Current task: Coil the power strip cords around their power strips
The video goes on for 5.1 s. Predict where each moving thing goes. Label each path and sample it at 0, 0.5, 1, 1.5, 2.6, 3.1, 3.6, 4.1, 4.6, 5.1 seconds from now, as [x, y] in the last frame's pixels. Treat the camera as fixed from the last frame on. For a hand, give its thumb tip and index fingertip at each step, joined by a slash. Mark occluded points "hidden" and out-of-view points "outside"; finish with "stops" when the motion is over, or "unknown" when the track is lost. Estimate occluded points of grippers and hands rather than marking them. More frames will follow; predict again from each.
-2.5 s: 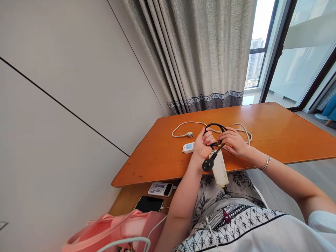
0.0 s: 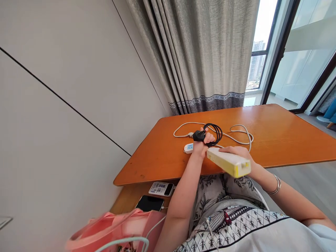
cream power strip with black cord: [227, 161] [225, 134] [225, 136] [228, 131] hidden [254, 113] stops
white power strip with blue sockets and white cord: [190, 148] [190, 148] [190, 148] [190, 148] [190, 148] [190, 148] [190, 148] [190, 148] [204, 142] [207, 133]
left hand: [201, 125]/[205, 131] [214, 129]/[212, 138] [214, 130]/[221, 131] [221, 136]/[217, 132] [218, 140]/[216, 137] [219, 143]/[219, 140] [217, 144]/[218, 141] [215, 147]/[218, 146] [201, 121]/[201, 126] [204, 122]/[203, 127]
right hand: [220, 165]/[219, 152] [222, 131]/[220, 132] [222, 132]/[223, 132] [226, 125]/[226, 128] unknown

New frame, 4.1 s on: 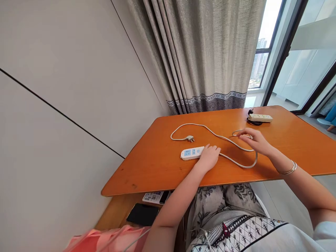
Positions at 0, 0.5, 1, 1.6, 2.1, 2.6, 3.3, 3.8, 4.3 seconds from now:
white power strip with blue sockets and white cord: [193, 153] [208, 160] [211, 150] [222, 175] [222, 188] [216, 179] [219, 174] [216, 167] [213, 157]
left hand: [217, 155]/[220, 154] [203, 129]/[202, 134] [207, 133]/[205, 138] [219, 143]/[219, 150] [220, 141]/[218, 156] [184, 132]/[188, 149] [190, 134]/[194, 147] [199, 147]/[207, 150] [212, 151]/[210, 129]
right hand: [240, 136]/[238, 136] [243, 138]/[242, 140] [231, 147]/[228, 145] [226, 149]/[224, 134] [227, 142]/[230, 142] [230, 148]/[225, 146] [229, 156]/[222, 147] [230, 165]/[219, 153] [230, 184]/[217, 181]

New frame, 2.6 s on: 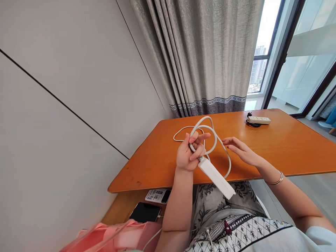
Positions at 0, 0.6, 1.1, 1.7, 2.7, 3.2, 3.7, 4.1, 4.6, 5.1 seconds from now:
white power strip with blue sockets and white cord: [216, 177] [219, 172] [216, 165] [213, 156] [221, 189] [215, 168] [216, 159] [219, 161] [216, 166] [223, 199]
left hand: [186, 130]/[190, 145] [192, 132]/[195, 143] [200, 141]/[207, 145] [211, 146]/[210, 127] [196, 144]/[201, 155] [171, 137]/[183, 148] [200, 144]/[206, 147] [219, 157]/[222, 150] [223, 152]/[225, 155] [208, 158]/[216, 169]
right hand: [228, 146]/[224, 144] [227, 153]/[221, 145] [229, 162]/[218, 151] [227, 176]/[216, 174] [223, 138]/[211, 136] [226, 158]/[218, 148] [234, 156]/[226, 153] [226, 179]/[218, 166] [236, 159]/[223, 156] [232, 146]/[216, 142]

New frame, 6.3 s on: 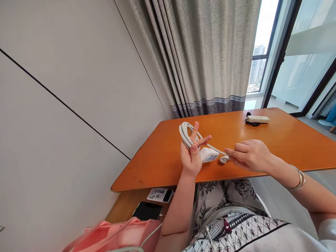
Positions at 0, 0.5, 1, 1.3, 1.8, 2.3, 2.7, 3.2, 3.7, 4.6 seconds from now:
white power strip with blue sockets and white cord: [209, 155] [221, 173] [221, 193] [223, 183] [218, 180] [220, 167] [217, 157] [221, 177] [222, 186] [223, 144]
left hand: [193, 145]/[197, 143] [206, 152]/[223, 151] [191, 151]/[201, 163] [179, 146]/[191, 155] [184, 147]/[193, 155] [201, 150]/[206, 152] [218, 150]/[215, 137] [214, 157]/[230, 155] [189, 143]/[197, 154] [205, 136]/[207, 150]
right hand: [230, 156]/[225, 152] [218, 159]/[214, 154] [227, 133]/[216, 127] [226, 148]/[220, 131] [232, 133]/[226, 129] [224, 157]/[218, 152] [232, 162]/[220, 153] [225, 149]/[226, 146] [231, 144]/[216, 142] [235, 135]/[230, 133]

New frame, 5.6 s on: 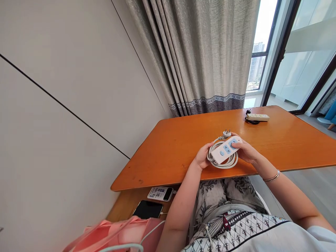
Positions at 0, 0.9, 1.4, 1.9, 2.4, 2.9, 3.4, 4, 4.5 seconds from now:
white power strip with blue sockets and white cord: [226, 150] [251, 132] [269, 130] [271, 130] [272, 131] [275, 133] stops
left hand: [215, 142]/[223, 141] [215, 143]/[216, 144] [218, 147]/[218, 147] [219, 148]/[219, 149] [220, 149]/[220, 150] [221, 150]/[220, 150] [221, 156]/[219, 151] stops
right hand: [231, 144]/[228, 134] [256, 128]/[257, 126] [273, 126]/[275, 125] [276, 128]/[282, 126] [277, 128]/[281, 127] [281, 125]/[283, 124] [227, 160]/[227, 149] [226, 163]/[226, 151] [226, 163]/[226, 152]

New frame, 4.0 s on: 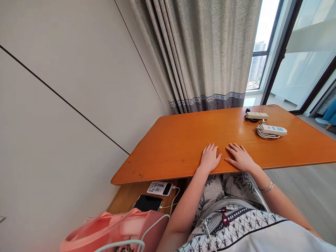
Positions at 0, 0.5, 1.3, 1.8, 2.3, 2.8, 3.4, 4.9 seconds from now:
white power strip with blue sockets and white cord: [273, 130] [273, 130] [273, 130] [271, 130] [248, 135] [237, 135] [238, 137] [274, 129]
left hand: [221, 154]/[219, 147] [221, 154]/[219, 148] [220, 155]/[219, 149] [220, 156]/[219, 150] [228, 155]/[227, 142] [217, 151]/[217, 135] [215, 138]/[212, 138] [133, 142]/[127, 137]
right hand: [225, 159]/[225, 148] [225, 159]/[225, 148] [246, 139]/[244, 131] [270, 135]/[269, 128] [243, 134]/[248, 135] [234, 132]/[234, 136] [236, 133]/[231, 137] [273, 134]/[276, 127]

